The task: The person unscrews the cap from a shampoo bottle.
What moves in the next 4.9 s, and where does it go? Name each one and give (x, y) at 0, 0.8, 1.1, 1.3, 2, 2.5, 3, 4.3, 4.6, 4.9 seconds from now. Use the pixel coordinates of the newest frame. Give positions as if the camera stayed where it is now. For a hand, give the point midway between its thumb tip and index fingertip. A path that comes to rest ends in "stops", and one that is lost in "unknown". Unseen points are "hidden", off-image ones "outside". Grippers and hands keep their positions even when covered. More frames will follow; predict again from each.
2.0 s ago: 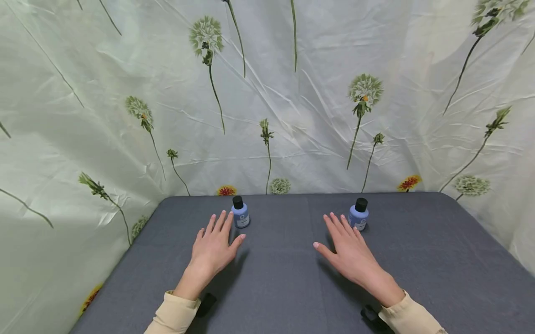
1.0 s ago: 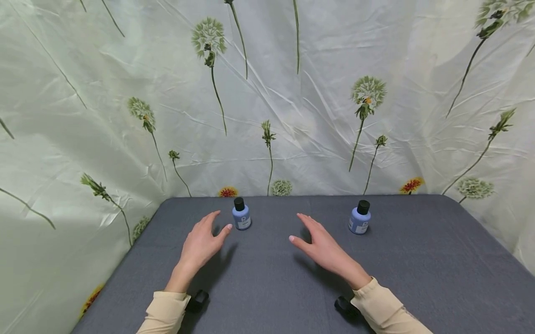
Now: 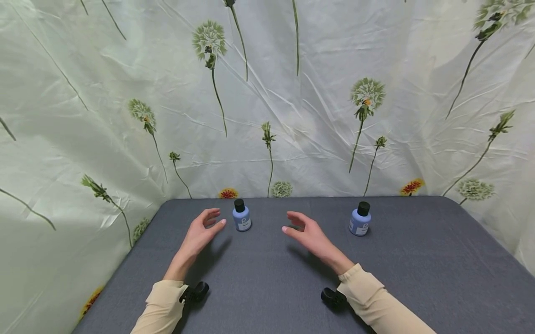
left hand: (218, 217) (220, 207) (222, 206) (224, 205) (231, 203) (235, 203) (237, 204) (239, 206) (242, 206) (246, 206)
right hand: (282, 221) (271, 216) (266, 216) (262, 216) (252, 215) (246, 216) (237, 216) (237, 218) (241, 219) (244, 219)

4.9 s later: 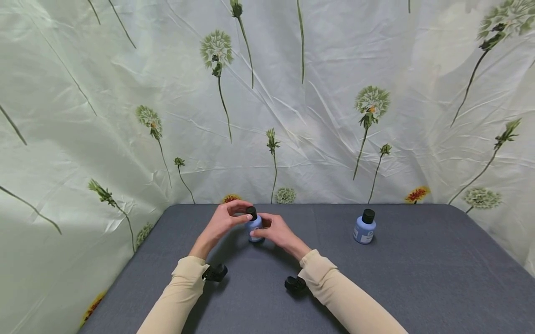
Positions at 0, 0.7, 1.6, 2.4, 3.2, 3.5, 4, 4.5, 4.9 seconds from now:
small blue shampoo bottle: (255, 228) (263, 232) (279, 237) (292, 239) (302, 245) (305, 251) (308, 260) stops
black bottle cap: (252, 212) (260, 215) (276, 219) (290, 221) (301, 228) (304, 232) (307, 242) stops
left hand: (250, 212) (258, 215) (275, 220) (290, 223) (301, 228) (304, 233) (307, 243) (308, 244) (312, 244)
right hand: (247, 225) (257, 228) (272, 232) (287, 234) (297, 240) (299, 245) (302, 254) stops

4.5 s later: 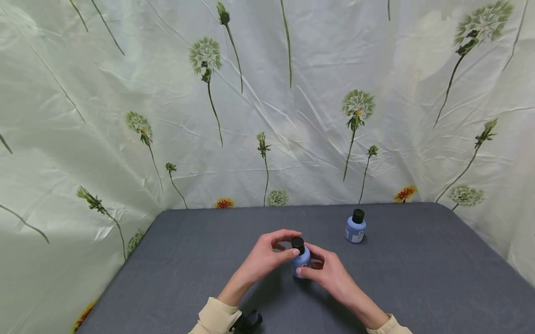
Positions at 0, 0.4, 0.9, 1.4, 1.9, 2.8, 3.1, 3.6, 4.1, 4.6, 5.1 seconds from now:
black bottle cap: (298, 244) (298, 245) (295, 245) (295, 244) (295, 242) (291, 250) stops
left hand: (299, 244) (302, 245) (300, 247) (298, 246) (300, 243) (292, 250) (291, 252) (291, 252) (289, 248) (290, 252) (290, 254)

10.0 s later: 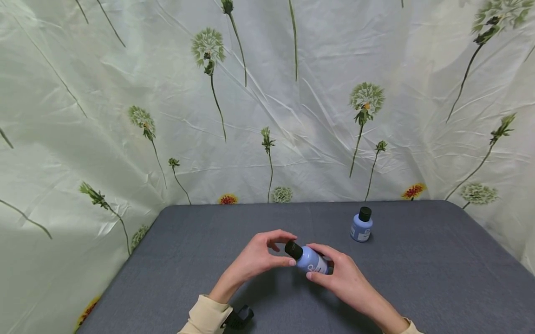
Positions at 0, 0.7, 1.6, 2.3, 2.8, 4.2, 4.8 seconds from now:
black bottle cap: (293, 250) (293, 251) (293, 249) (292, 251) (290, 247) (286, 241) (283, 239)
left hand: (296, 251) (295, 252) (297, 251) (296, 254) (293, 251) (288, 242) (285, 238)

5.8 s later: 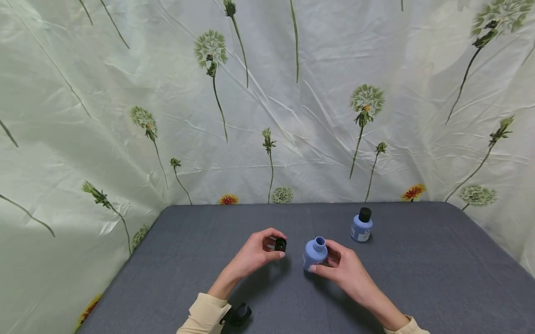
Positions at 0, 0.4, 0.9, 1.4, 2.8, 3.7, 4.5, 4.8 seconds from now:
small blue shampoo bottle: (315, 254) (315, 254) (315, 252) (311, 248) (286, 224) (279, 216) (274, 217) (273, 217)
black bottle cap: (280, 245) (277, 246) (272, 244) (271, 239) (250, 221) (245, 219) (242, 222) (242, 223)
left hand: (284, 248) (281, 251) (276, 247) (270, 242) (249, 223) (244, 222) (241, 225) (239, 226)
right hand: (310, 255) (311, 255) (311, 253) (307, 248) (283, 224) (275, 216) (270, 219) (269, 219)

